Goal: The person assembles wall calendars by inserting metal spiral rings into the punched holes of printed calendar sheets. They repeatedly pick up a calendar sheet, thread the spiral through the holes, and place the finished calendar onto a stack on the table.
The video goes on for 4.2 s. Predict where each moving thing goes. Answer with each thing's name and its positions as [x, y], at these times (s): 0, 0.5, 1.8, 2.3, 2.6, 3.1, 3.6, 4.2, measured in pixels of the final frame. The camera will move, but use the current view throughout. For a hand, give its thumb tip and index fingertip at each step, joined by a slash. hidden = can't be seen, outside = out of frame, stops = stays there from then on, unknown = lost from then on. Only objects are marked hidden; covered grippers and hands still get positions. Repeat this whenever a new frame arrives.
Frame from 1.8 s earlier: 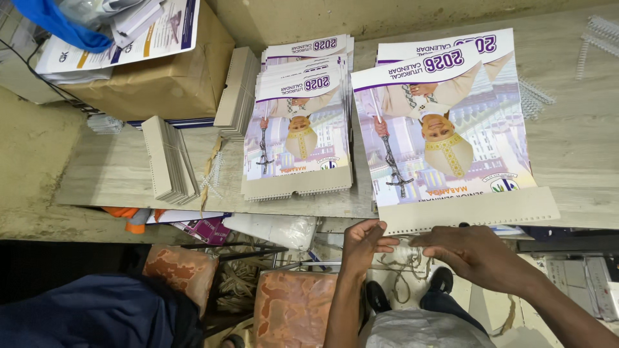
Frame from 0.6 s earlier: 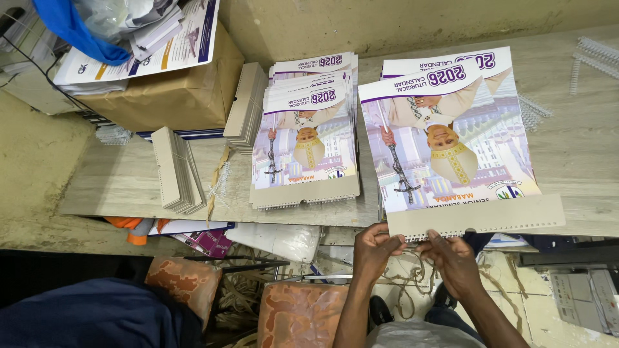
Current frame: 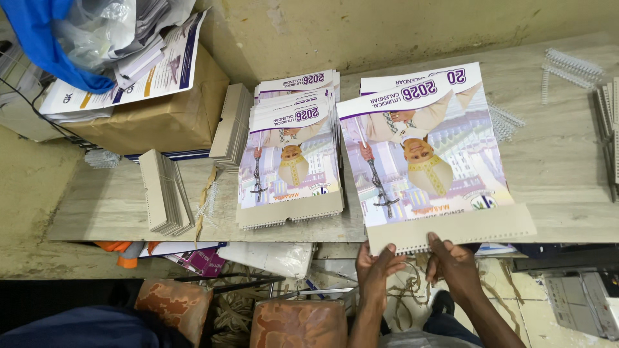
white wire spiral: [408, 251] [401, 259] [393, 257] stops
white wire spiral: [545, 86] [552, 76] [488, 250] [491, 252] [488, 254] [487, 251] [488, 252] [480, 247]
left hand: [393, 251]/[373, 249] [392, 257]/[385, 273] [435, 246]/[445, 261] [435, 245]/[440, 256] [434, 245]/[440, 257] [434, 244]/[442, 261] [435, 244]/[444, 261] [451, 257]/[440, 264]
right hand: [429, 243]/[428, 270] [536, 91]/[548, 90] [469, 260]/[470, 257] [468, 257]/[471, 254] [468, 262]/[468, 260] [469, 258]/[473, 259] [465, 254]/[473, 256] [459, 263]/[462, 264]

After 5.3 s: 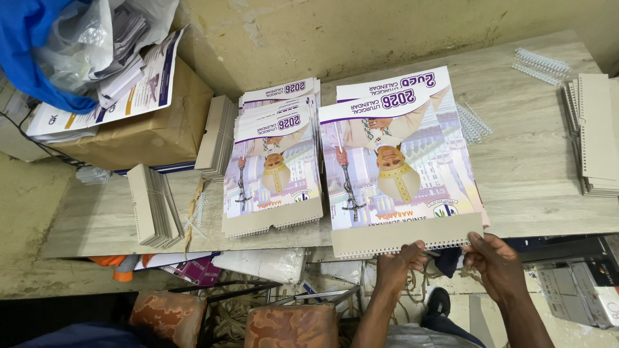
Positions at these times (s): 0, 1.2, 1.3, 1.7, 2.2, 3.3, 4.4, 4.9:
2026 calendar with cardboard header: [397, 169] [266, 179] [268, 180] [272, 172] stops
white wire spiral: [368, 254] [241, 238] [242, 239] [251, 236] stops
white wire spiral: [448, 244] [289, 229] [291, 229] [295, 226] [301, 223] stops
left hand: [423, 250]/[425, 259] [232, 233]/[234, 240] [232, 233]/[235, 241] [322, 231]/[310, 234] [383, 227]/[378, 232] [444, 222]/[443, 210] [433, 218]/[434, 204] [431, 211]/[429, 208]
right hand: [472, 244]/[471, 244] [294, 227]/[291, 244] [292, 224]/[289, 240] [314, 247]/[321, 250] [392, 283]/[386, 291] [452, 222]/[465, 189] [438, 214]/[445, 217] [449, 210]/[458, 217]

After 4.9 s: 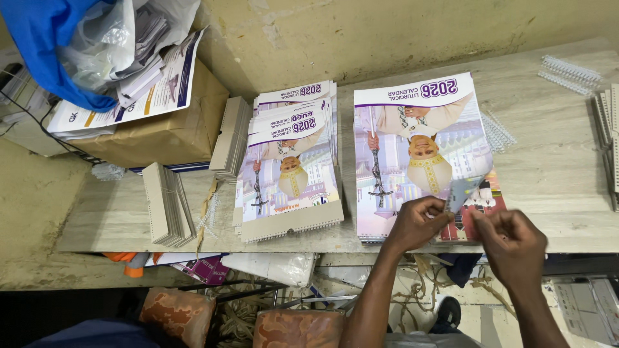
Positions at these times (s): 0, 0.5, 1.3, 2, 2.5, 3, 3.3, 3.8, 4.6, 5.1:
2026 calendar sheet set: [422, 157] [420, 156] [421, 155] [419, 155] [421, 152] [434, 133] [441, 99] [473, 123] [438, 149] [419, 178]
left hand: [456, 221]/[452, 218] [455, 226]/[458, 217] [446, 214]/[444, 216] [457, 225]/[455, 213] [428, 200]/[426, 205] [364, 180]/[340, 173] [377, 148]/[363, 175] [392, 180]/[385, 171] [379, 242]/[365, 233] [375, 268]/[382, 273]
right hand: [474, 221]/[484, 228] [464, 225]/[472, 215] [477, 229]/[485, 200] [471, 221]/[495, 203] [472, 217]/[469, 214] [490, 151]/[480, 136] [521, 146]/[516, 138] [544, 183]/[553, 196] [510, 196]/[500, 185] [520, 115]/[518, 113]

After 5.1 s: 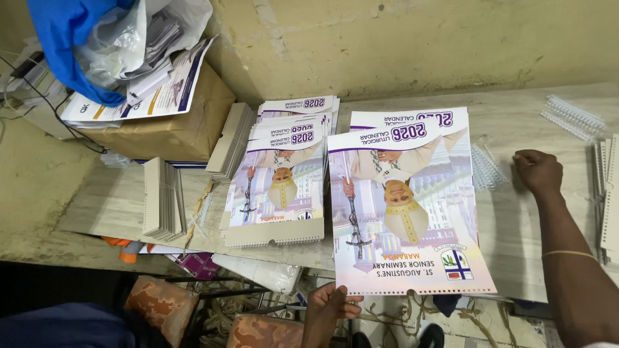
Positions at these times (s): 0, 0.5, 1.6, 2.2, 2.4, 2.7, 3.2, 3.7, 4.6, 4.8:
bunch of white wire spirals: [487, 168] [487, 168] [518, 166] [497, 175] [505, 160] [532, 151] [538, 140] [539, 149] stops
white wire spiral: hidden hidden hidden hidden hidden hidden hidden hidden [397, 292] [460, 278]
left hand: [345, 290]/[352, 296] [351, 291]/[356, 303] [352, 287]/[358, 286] [353, 285]/[361, 289] [352, 286]/[359, 292] [351, 285]/[357, 292] [351, 284]/[357, 284] [352, 284]/[357, 294] [351, 283]/[355, 282] [348, 280]/[352, 280]
right hand: [510, 156]/[510, 153] [526, 165]/[527, 165] [519, 151]/[524, 154] [491, 189]/[509, 177] [496, 174]/[515, 174] [520, 155]/[518, 154] [500, 165]/[507, 145] [541, 155]/[525, 151] [390, 300]/[389, 313] [440, 281]/[428, 290]

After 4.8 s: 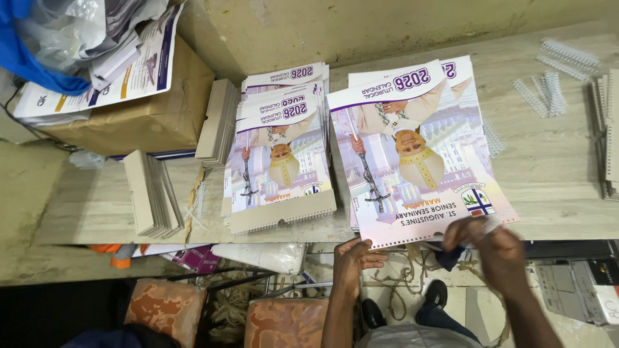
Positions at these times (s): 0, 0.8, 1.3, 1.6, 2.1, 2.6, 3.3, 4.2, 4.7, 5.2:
punched cardboard strip: hidden outside outside outside [453, 214] [440, 220] [436, 220] [436, 221] [432, 217] [430, 216]
white wire spiral: [488, 227] [538, 186] [538, 186] [538, 186] [538, 186] [538, 186] [528, 189] [410, 250] [385, 244] [390, 238]
left hand: [371, 246]/[374, 246] [364, 245]/[358, 241] [364, 243]/[355, 240] [366, 245]/[359, 239] [367, 243]/[366, 236] [360, 241]/[365, 237] [359, 241]/[364, 238] [363, 239]/[369, 239] [361, 238]/[369, 239] [369, 244]/[369, 240]
right hand: [474, 231]/[461, 242] [558, 188]/[589, 167] outside outside [540, 234]/[527, 223] [526, 233]/[517, 223] [519, 192]/[538, 201] [396, 256]/[410, 289] [376, 250]/[376, 248] [390, 250]/[388, 253]

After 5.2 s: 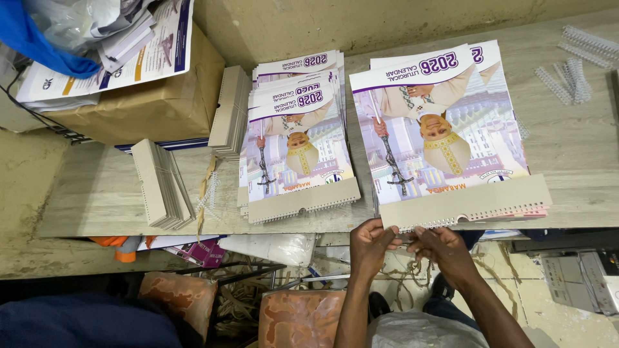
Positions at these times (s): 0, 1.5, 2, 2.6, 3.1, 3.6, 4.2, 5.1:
2026 calendar sheet set: [440, 138] [441, 143] [429, 151] [434, 151] [429, 153] [434, 150] [437, 151] [430, 154]
punched cardboard strip: [464, 204] [464, 214] [447, 224] [447, 223] [444, 227] [449, 224] [450, 223] [442, 225]
white wire spiral: [418, 228] [425, 236] [408, 242] [410, 242] [407, 244] stops
white wire spiral: hidden hidden [537, 103] [578, 115] [548, 187] [516, 227] [487, 236] [489, 236]
left hand: [398, 233]/[397, 230] [406, 237]/[405, 244] [390, 242]/[388, 254] [391, 242]/[392, 252] [390, 245]/[389, 254] [419, 243]/[421, 245] [445, 235]/[452, 242] [458, 246]/[458, 250]
right hand: [419, 240]/[416, 243] [465, 236]/[457, 272] [547, 115]/[537, 109] [581, 106]/[583, 107] [573, 171]/[580, 172] [547, 235]/[520, 214] [485, 252]/[471, 242] [476, 254]/[474, 266]

